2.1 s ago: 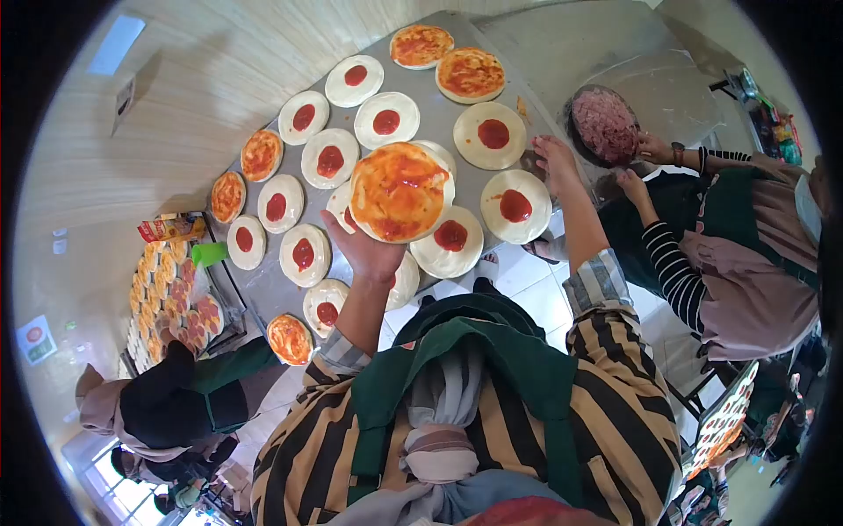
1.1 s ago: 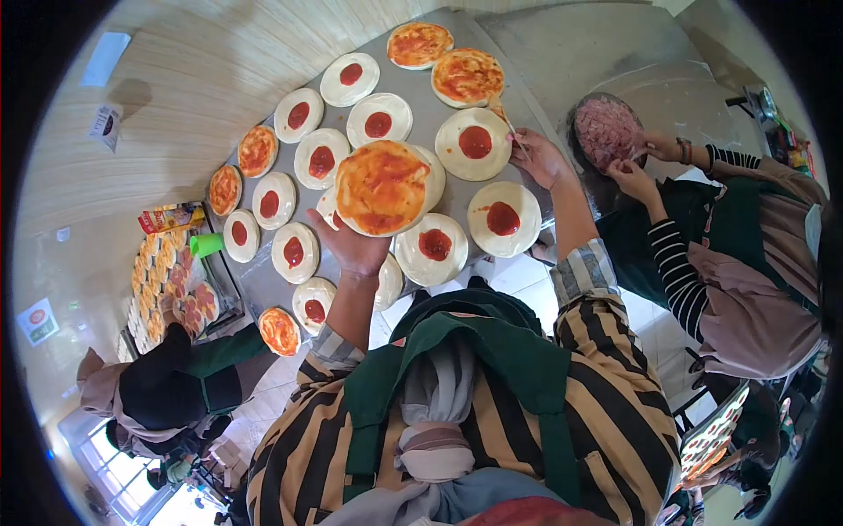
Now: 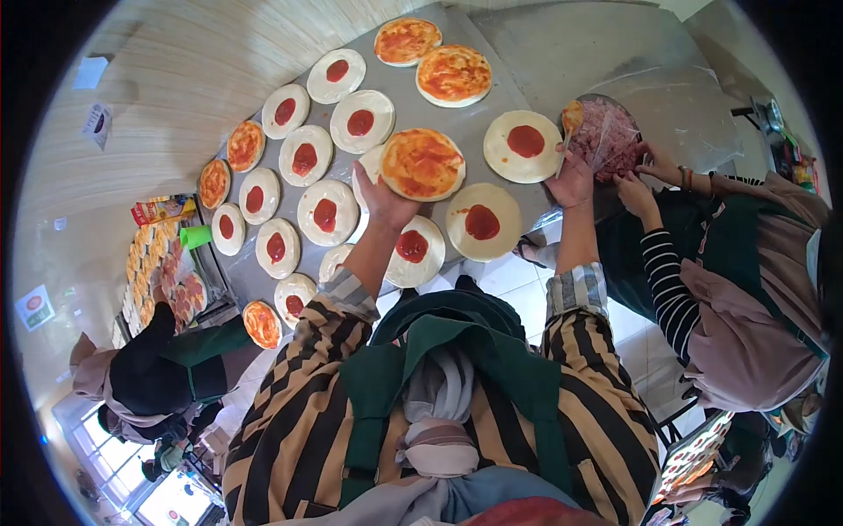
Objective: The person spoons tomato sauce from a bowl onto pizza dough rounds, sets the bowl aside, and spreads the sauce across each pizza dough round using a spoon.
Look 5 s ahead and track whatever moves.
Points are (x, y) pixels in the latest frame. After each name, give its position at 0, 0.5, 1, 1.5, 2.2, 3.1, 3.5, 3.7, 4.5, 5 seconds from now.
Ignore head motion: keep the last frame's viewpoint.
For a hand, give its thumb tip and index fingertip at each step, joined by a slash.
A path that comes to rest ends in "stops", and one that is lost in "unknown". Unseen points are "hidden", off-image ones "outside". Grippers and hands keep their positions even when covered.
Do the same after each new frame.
metal spoon: (568, 135) (597, 156) (601, 161) (601, 167) (603, 169) (605, 148) (587, 86) (539, 56) (491, 153) (502, 140)
pizza dough round with tomato sauce: (421, 164) (457, 147) (467, 147) stops
pizza dough round with tomato sauce: (523, 146) (523, 146) (523, 146) (523, 146) (523, 146) (523, 146) (529, 94) (466, 90) (321, 225) hidden
left hand: (354, 163)/(405, 142) (405, 127)/(440, 133) (400, 69)/(403, 90) (398, 49)/(416, 68) (427, 68)/(431, 79) (550, 74)/(550, 106) (460, 37)/(509, 72) (387, 88)/(455, 70) (257, 259)/(294, 214) unknown
right hand: (568, 152)/(558, 145) (596, 171)/(589, 162) (596, 179)/(590, 169) (657, 154)/(655, 152) (605, 171)/(597, 160) (625, 148)/(618, 136) (585, 99)/(579, 89) (543, 76)/(531, 72) (511, 161)/(506, 153) (520, 148)/(518, 139)

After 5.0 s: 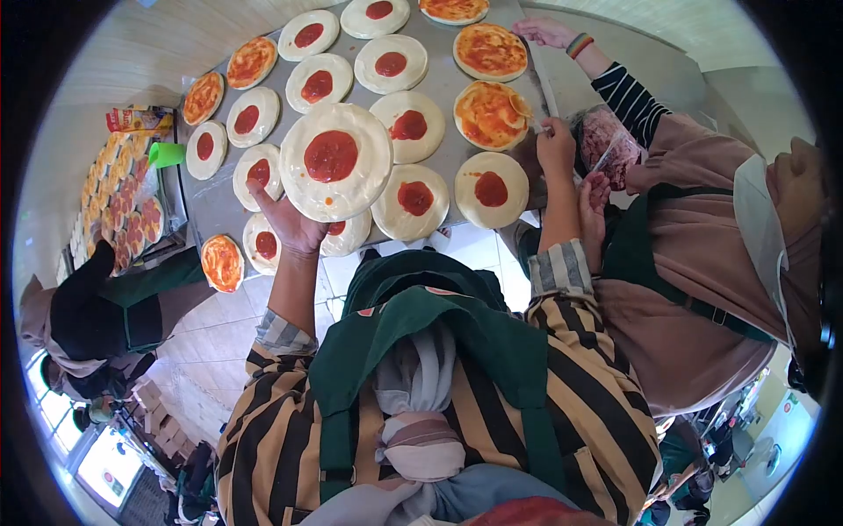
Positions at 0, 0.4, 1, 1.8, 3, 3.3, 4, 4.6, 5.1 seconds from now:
metal spoon: (528, 120) (533, 135) (534, 143) (492, 137) (419, 132) (339, 188) (194, 273) (167, 299) (181, 310)
pizza dough round with tomato sauce: hidden hidden hidden hidden (321, 188) (266, 285) (166, 410) (141, 408) (137, 405)
right hand: (544, 131)/(544, 123) (549, 144)/(548, 136) (546, 157)/(547, 150) (508, 147)/(507, 139) (456, 148)/(457, 137) (382, 196)/(374, 184) (218, 277)/(210, 270) (179, 302)/(170, 297) (192, 315)/(181, 306)

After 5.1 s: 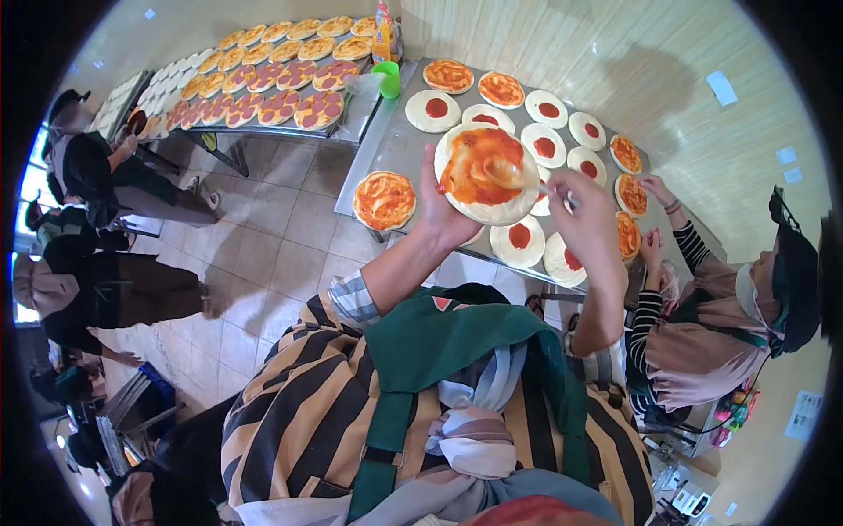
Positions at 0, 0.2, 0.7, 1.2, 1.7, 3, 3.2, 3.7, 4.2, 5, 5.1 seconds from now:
metal spoon: (527, 181) (490, 168) (528, 132) (511, 168) (541, 186) (496, 164) (494, 175) (499, 128) (516, 134) (516, 143) (524, 170)
pizza dough round with tomato sauce: (487, 174) (488, 176) (492, 174) (482, 158) (472, 152) (473, 153) (472, 151) (480, 156) (475, 151) (477, 148) (471, 144)
left hand: (425, 144)/(487, 138) (433, 146)/(492, 140) (426, 143)/(489, 138) (417, 136)/(481, 127) (408, 134)/(464, 122) (416, 125)/(475, 119) (414, 123)/(473, 115) (425, 126)/(487, 123) (414, 127)/(477, 117) (408, 125)/(472, 117) (401, 126)/(466, 114)
right hand: (552, 194)/(551, 180) (519, 181)/(517, 170) (560, 142)/(558, 134) (544, 175)/(543, 166) (557, 196)/(555, 187) (525, 167)/(523, 158) (524, 176)/(521, 167) (520, 147)/(520, 137) (535, 146)/(534, 137) (545, 150)/(545, 142) (550, 173)/(549, 164)

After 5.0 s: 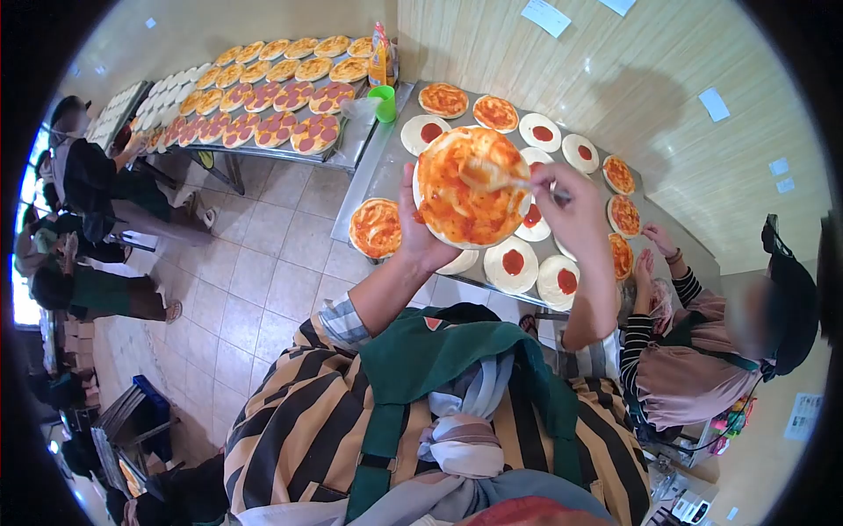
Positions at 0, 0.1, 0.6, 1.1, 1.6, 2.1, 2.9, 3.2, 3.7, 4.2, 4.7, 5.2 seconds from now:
metal spoon: (511, 181) (518, 209) (556, 173) (533, 181) (493, 203) (480, 187) (523, 175) (536, 184) (488, 138) (486, 173) (481, 183) (463, 188)
pizza dough round with tomato sauce: (472, 187) (466, 183) (471, 185) (460, 178) (454, 176) (463, 185) (470, 190) (469, 187) (475, 190) (469, 180) (489, 185) (482, 187)
left hand: (404, 164)/(468, 154) (397, 164)/(461, 151) (401, 163)/(465, 152) (398, 166)/(450, 147) (395, 166)/(447, 146) (407, 165)/(467, 151) (405, 169)/(468, 157) (398, 165)/(469, 151) (417, 162)/(480, 152) (416, 152)/(477, 142) (438, 151)/(496, 142) (424, 154)/(491, 144)
right hand: (539, 189)/(540, 181) (544, 211)/(543, 203) (582, 187)/(583, 179) (557, 200)/(557, 191) (519, 214)/(518, 204) (507, 191)/(505, 182) (550, 189)/(548, 175) (562, 200)/(557, 188) (522, 148)/(510, 136) (539, 182)/(524, 168) (530, 189)/(514, 174) (507, 203)/(497, 186)

